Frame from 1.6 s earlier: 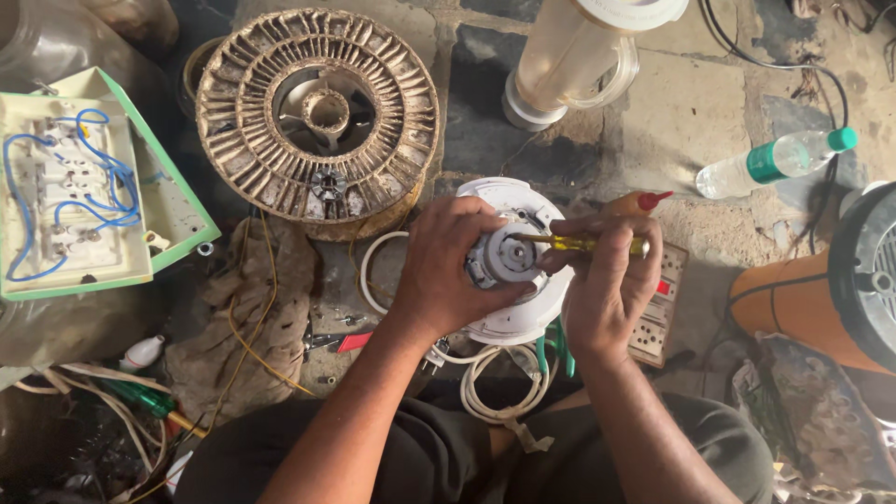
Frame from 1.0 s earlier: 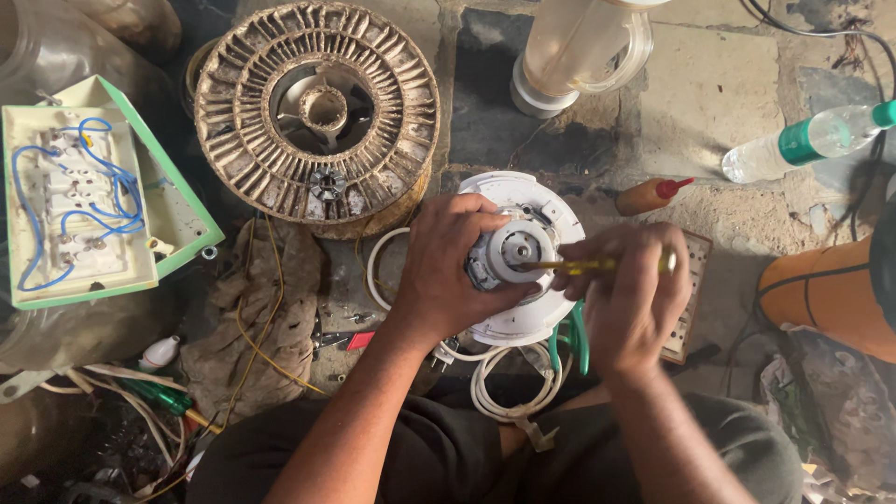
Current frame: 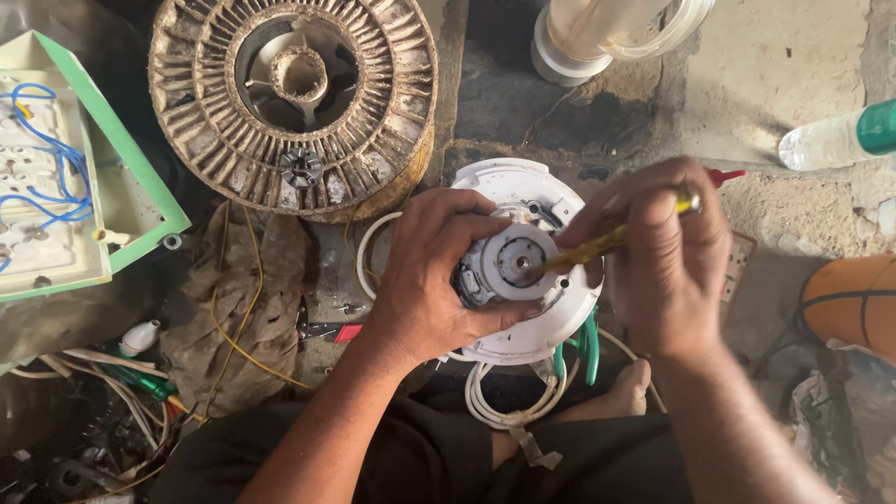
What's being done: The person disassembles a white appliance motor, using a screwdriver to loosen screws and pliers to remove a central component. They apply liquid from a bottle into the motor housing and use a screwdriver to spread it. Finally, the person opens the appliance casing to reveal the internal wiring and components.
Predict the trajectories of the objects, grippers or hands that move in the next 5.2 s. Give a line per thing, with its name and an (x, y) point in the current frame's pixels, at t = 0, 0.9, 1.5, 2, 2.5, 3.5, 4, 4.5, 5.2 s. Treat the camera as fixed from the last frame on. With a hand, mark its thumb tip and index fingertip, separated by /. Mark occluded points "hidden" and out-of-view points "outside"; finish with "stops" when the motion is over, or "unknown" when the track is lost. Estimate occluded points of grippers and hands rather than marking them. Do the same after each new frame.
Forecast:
yellow-handled screwdriver: (610, 239) (736, 191) (724, 193) (714, 196) (705, 199) (702, 203) (700, 202) (697, 204) (688, 203)
left hand: (534, 312)/(504, 228) (534, 307)/(487, 227) (540, 323)/(499, 218) (539, 307)/(498, 200) (539, 312)/(516, 222) (404, 262)/(428, 265) (382, 258)/(424, 245) (360, 238)/(407, 200) (378, 241)/(421, 202)
right hand: (660, 202)/(626, 204) (818, 184)/(785, 167) (795, 165)/(762, 169) (777, 170)/(753, 170) (771, 169)/(741, 175) (766, 166)/(729, 176) (764, 162)/(727, 178) (765, 175)/(712, 197) (750, 172)/(724, 182)

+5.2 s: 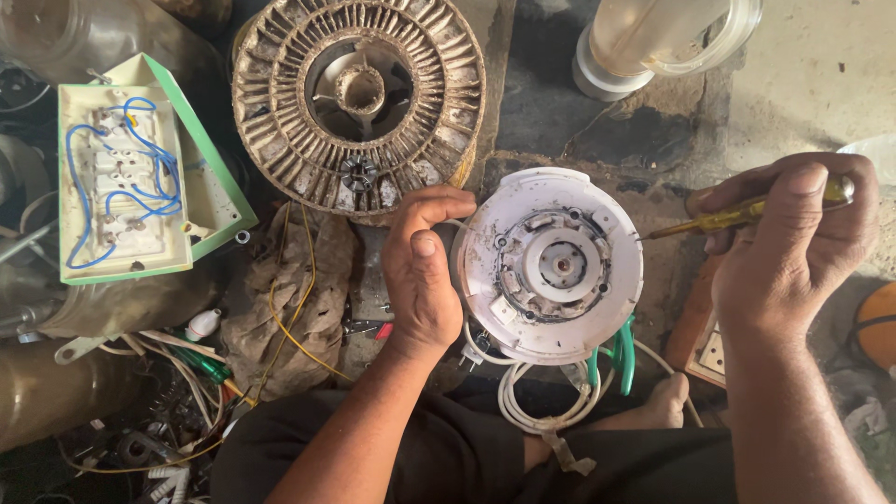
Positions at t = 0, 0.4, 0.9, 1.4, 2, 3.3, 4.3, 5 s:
white appliance motor housing: (552, 265) (563, 266) (558, 273) (495, 253) (500, 259) (405, 273) (417, 303) (385, 324)
yellow-handled screwdriver: (739, 214) (744, 213) (822, 160) (673, 258) (572, 323) (589, 250) (584, 248) (597, 265)
round vented appliance base cover: hidden hidden hidden hidden hidden (528, 254) (520, 258) (524, 285)
left hand: (426, 240)/(467, 207) (560, 304)/(538, 209) (591, 283)/(548, 210) (450, 277)/(414, 212) (437, 270)/(410, 218) (278, 309)/(260, 262) (393, 287)/(320, 249) (376, 301)/(344, 257)
right hand: (806, 183)/(781, 194) (809, 179)/(774, 187) (792, 139)/(762, 151) (583, 207)/(568, 231) (596, 213)/(550, 246) (557, 250)/(553, 255) (563, 245)/(555, 252) (572, 259)/(570, 284)

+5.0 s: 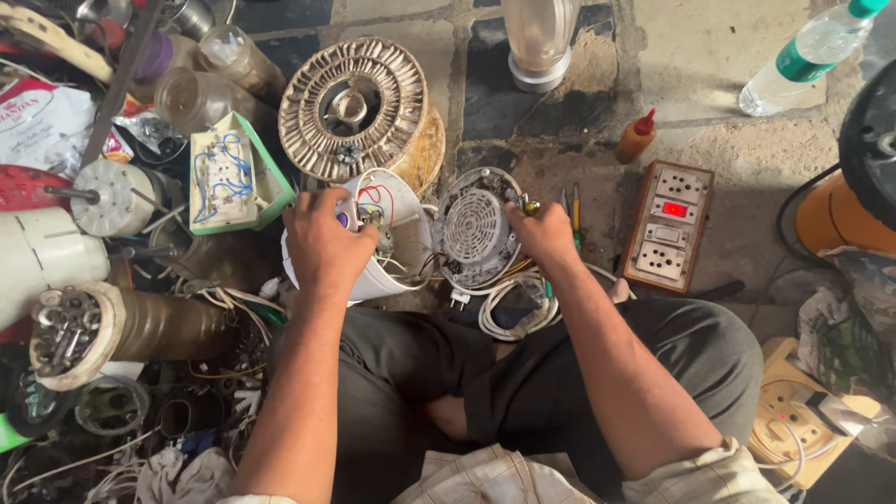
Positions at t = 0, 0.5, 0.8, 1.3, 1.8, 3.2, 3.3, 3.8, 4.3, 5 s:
white appliance motor housing: (372, 241) (403, 231) (412, 238) (405, 240) stops
yellow-handled screwdriver: (529, 207) (596, 175) (599, 187) (598, 190) (619, 193) (606, 187) stops
round vented appliance base cover: (479, 228) (521, 184) (525, 195) (525, 196) (542, 208) (532, 207) (532, 206) (523, 205) stops
left hand: (366, 227)/(343, 196) (366, 241)/(338, 214) (377, 267)/(341, 234) (383, 267)/(336, 236) (370, 265)/(334, 240) (363, 272)/(334, 245) (363, 273)/(334, 246) (350, 281)/(334, 251) (350, 280)/(334, 249) (369, 255)/(342, 240)
right hand: (506, 203)/(516, 227) (558, 167)/(561, 171) (560, 168)/(559, 177) (563, 168)/(558, 184) (592, 168)/(583, 177) (576, 167)/(574, 172) (576, 166)/(574, 171) (559, 172)/(560, 163) (561, 168)/(560, 163) (571, 166)/(565, 165)

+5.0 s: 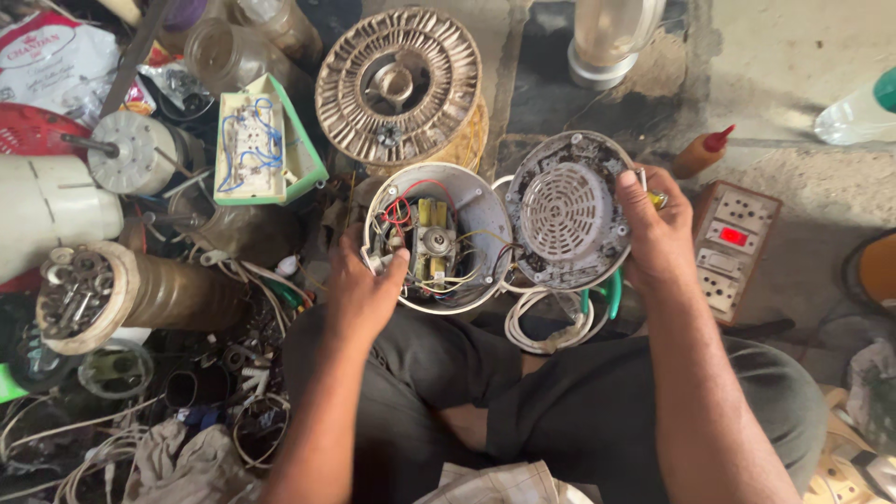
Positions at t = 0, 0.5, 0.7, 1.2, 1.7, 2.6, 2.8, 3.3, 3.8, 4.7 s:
white appliance motor housing: (437, 239) (437, 218) (449, 212) (464, 227) stops
yellow-handled screwdriver: (657, 200) (678, 203) (685, 209) (684, 201) (685, 201) stops
round vented appliance base cover: (570, 210) (583, 190) (598, 183) stops
left hand: (397, 247)/(368, 227) (387, 220)/(379, 205) (398, 228)/(392, 215) (422, 251)/(404, 219) (424, 250)/(403, 219) (418, 249)/(397, 217) (419, 249)/(396, 218) (407, 250)/(396, 217) stops
right hand: (628, 177)/(619, 174) (641, 173)/(639, 154) (654, 170)/(655, 153) (649, 166)/(652, 154) (649, 166)/(653, 157) (646, 162)/(649, 152) (645, 161)/(651, 150) (647, 162)/(651, 149) (650, 160)/(654, 153) (653, 158)/(653, 152)

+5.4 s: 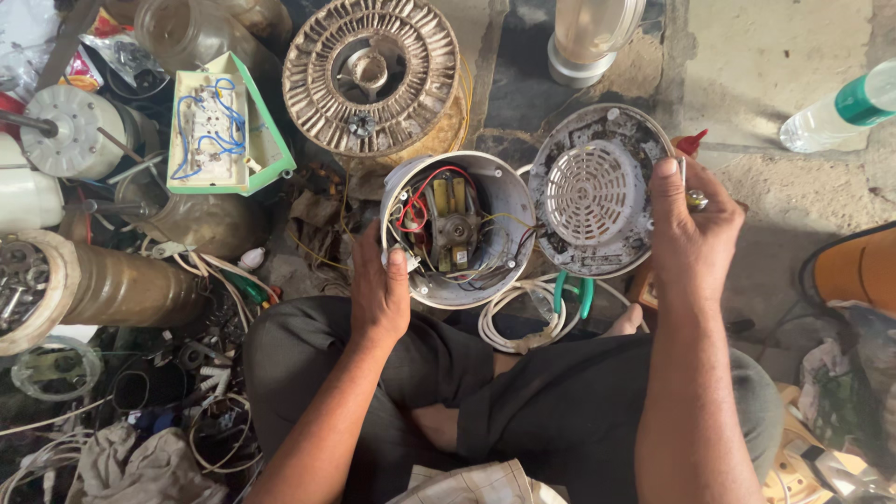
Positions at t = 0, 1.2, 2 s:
yellow-handled screwdriver: (696, 202) (696, 189) (717, 220)
right hand: (663, 164)/(671, 159) (662, 158)/(648, 162) (678, 179)/(665, 195)

